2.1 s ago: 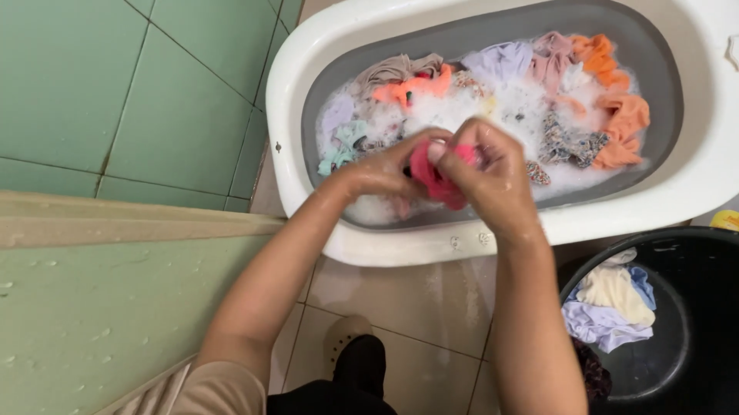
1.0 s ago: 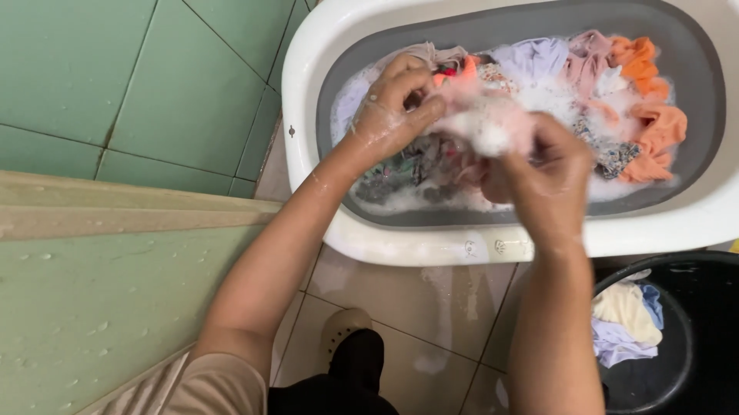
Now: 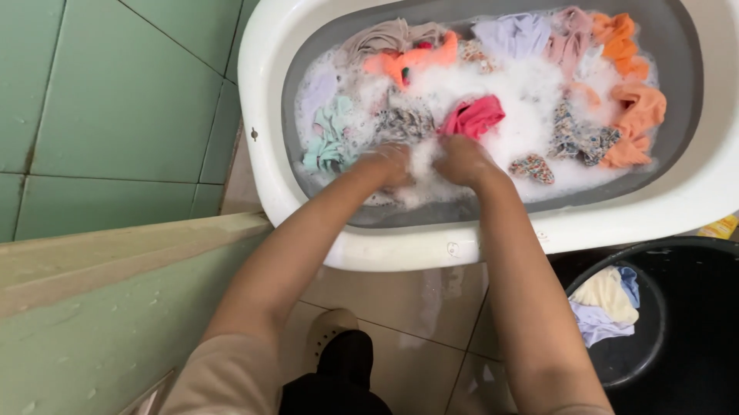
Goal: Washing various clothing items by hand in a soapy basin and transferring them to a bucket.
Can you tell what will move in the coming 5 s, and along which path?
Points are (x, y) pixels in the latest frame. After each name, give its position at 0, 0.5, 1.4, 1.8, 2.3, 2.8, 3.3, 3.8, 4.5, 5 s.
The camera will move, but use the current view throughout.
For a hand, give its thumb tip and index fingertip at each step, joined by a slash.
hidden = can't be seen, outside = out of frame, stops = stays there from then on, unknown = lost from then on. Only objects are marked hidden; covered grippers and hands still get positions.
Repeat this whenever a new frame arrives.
pale pink garment: (435, 154) (454, 129) (423, 137) (432, 149) (445, 151) (427, 173) (433, 153) (456, 156) (518, 175) (568, 334)
left hand: (409, 172)/(403, 152) (429, 144)/(426, 94) (415, 117)/(428, 118) (436, 142)/(464, 127) (420, 151)/(453, 113) (406, 187)/(421, 168) (411, 168)/(421, 145) (465, 128)/(467, 98) (515, 158)/(540, 136) (651, 258)/(662, 248)
right hand: (437, 162)/(439, 150) (504, 129)/(503, 117) (441, 140)/(434, 141) (444, 142)/(438, 154) (491, 132)/(473, 133) (448, 160)/(444, 158) (440, 151)/(438, 141) (479, 124)/(444, 109) (651, 205)/(554, 179) outside

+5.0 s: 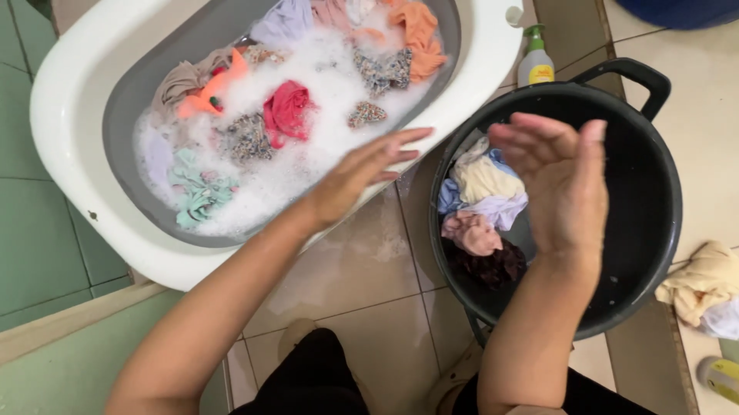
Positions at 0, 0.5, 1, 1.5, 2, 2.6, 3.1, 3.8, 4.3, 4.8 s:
dark multicolored floral garment: (246, 137) (246, 137) (255, 120) (261, 139) (275, 140) (268, 142) (286, 136) (280, 138) (275, 139) (257, 145)
left hand: (391, 142)/(426, 129) (264, 197)/(249, 158) (213, 120)/(224, 106) (234, 114)/(249, 123) (266, 148)/(265, 127) (192, 124)/(195, 114) (216, 149)/(216, 136) (285, 178)/(287, 174) (226, 135)/(226, 114) (204, 130)/(243, 113)
right hand: (600, 125)/(512, 121) (259, 169)/(256, 165) (263, 160)/(253, 143) (261, 157)/(250, 141) (285, 111)/(279, 118) (282, 117)/(261, 111) (301, 113)/(289, 88) (314, 170)/(315, 161) (234, 122)/(236, 121) (209, 136)/(222, 138)

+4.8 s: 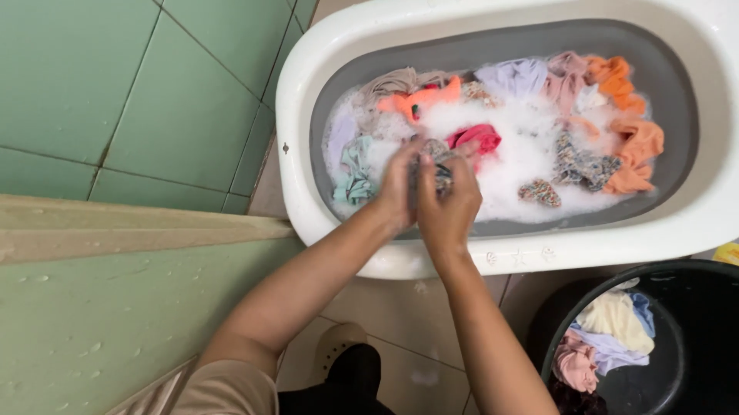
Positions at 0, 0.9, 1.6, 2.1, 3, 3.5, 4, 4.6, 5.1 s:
dark multicolored floral garment: (434, 168) (442, 163) (410, 181) (440, 158) (584, 338) stops
mint green garment: (354, 172) (354, 172) (354, 172) (354, 172) (354, 172) (354, 172) (398, 177) (479, 173) (454, 203)
left hand: (423, 142)/(462, 145) (426, 150)/(449, 154) (410, 141)/(431, 133) (428, 171)/(448, 167) (554, 236)/(566, 231) (389, 209)/(383, 173) (429, 165)/(418, 150) (421, 199)/(443, 135) (449, 190)/(446, 178)
right hand: (435, 153)/(439, 158) (434, 167)/(445, 162) (395, 203)/(402, 168) (453, 145)/(447, 158) outside (400, 220)/(414, 188) (404, 205)/(413, 155) (515, 201)/(524, 142) (481, 208)/(483, 169)

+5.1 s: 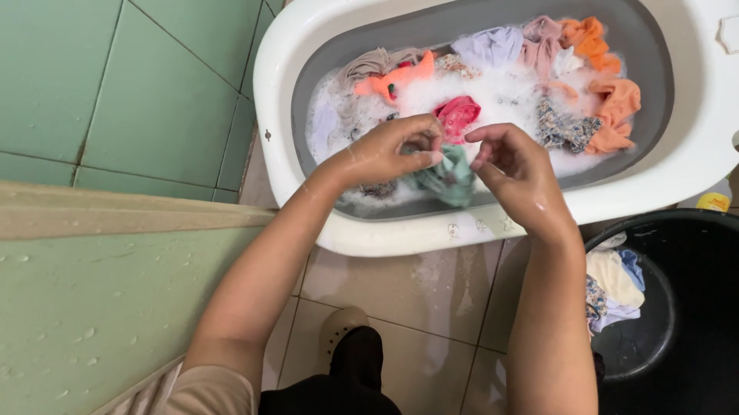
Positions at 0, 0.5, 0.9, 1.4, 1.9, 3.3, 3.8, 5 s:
mint green garment: (446, 175) (424, 172) (425, 163) (427, 140) (545, 61) (423, 129) (416, 153) (639, 302)
left hand: (440, 163)/(435, 151) (424, 191)/(421, 153) (408, 169)/(407, 170) (412, 135)/(433, 115) (441, 135)/(446, 96) (395, 124)/(428, 126) (444, 116)/(432, 145) (690, 278)/(670, 255)
right hand: (472, 178)/(472, 139) (435, 172)/(445, 165) (433, 178)/(439, 174) (434, 154)/(442, 131) (597, 35)/(601, 20) (427, 132)/(435, 135) (411, 165)/(418, 138) (723, 355)/(679, 289)

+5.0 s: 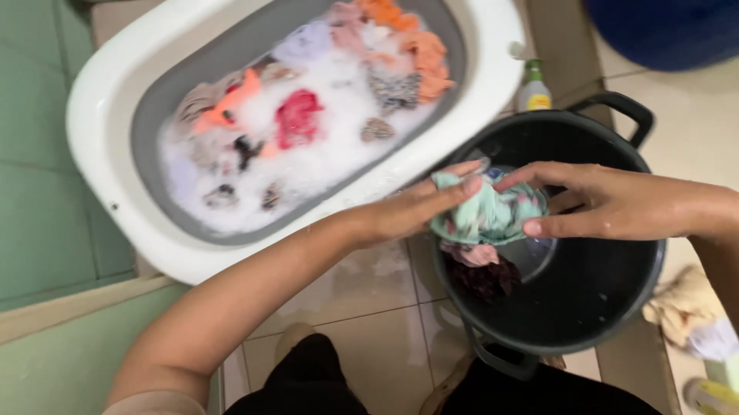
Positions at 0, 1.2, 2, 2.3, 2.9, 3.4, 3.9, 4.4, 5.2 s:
orange floral garment: (376, 129) hidden (335, 96) (352, 99) (343, 89) (337, 82) (359, 46) (332, 119) (331, 88)
left hand: (469, 180)/(476, 165) (391, 146)/(393, 124) (307, 92)/(320, 74) (316, 118)/(310, 115) (351, 126)/(350, 118) (260, 48)/(274, 28) (256, 55)/(242, 27) (339, 134)/(340, 117) (302, 64)/(310, 57)
right hand: (524, 227)/(497, 188) (405, 126)/(405, 120) (348, 98)/(348, 85) (381, 81)/(380, 57) (367, 149)/(371, 142) (375, 59)/(375, 65) (431, 19)/(433, 1) (356, 127)/(359, 126) (318, 65)/(317, 70)

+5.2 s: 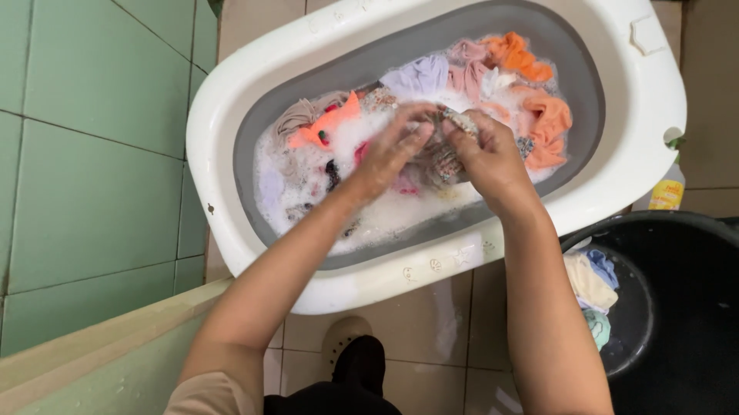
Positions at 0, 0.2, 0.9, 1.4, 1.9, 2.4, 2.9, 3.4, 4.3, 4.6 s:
orange floral garment: (445, 148) (465, 139) (416, 161) (448, 175) (614, 321) (577, 276) stops
blue floral garment: (523, 146) (523, 146) (523, 146) (523, 146) (523, 146) (523, 146) (467, 165) (446, 141) (473, 160) (478, 154)
left hand: (432, 133)/(436, 117) (411, 133)/(437, 133) (410, 146)/(433, 135) (436, 169)/(459, 169) (607, 322)/(595, 300) (493, 178)/(507, 160) (452, 178)/(454, 165) (420, 103)/(431, 87) (442, 134)/(449, 112) (406, 109)/(409, 85)
right hand: (446, 133)/(441, 134) (499, 97)/(471, 99) (429, 134)/(441, 143) (474, 113)/(477, 136) (682, 278)/(661, 300) (513, 193)/(520, 191) (471, 204)/(504, 160) (491, 165)/(485, 168) (545, 155)/(524, 157) (558, 168)/(566, 164)

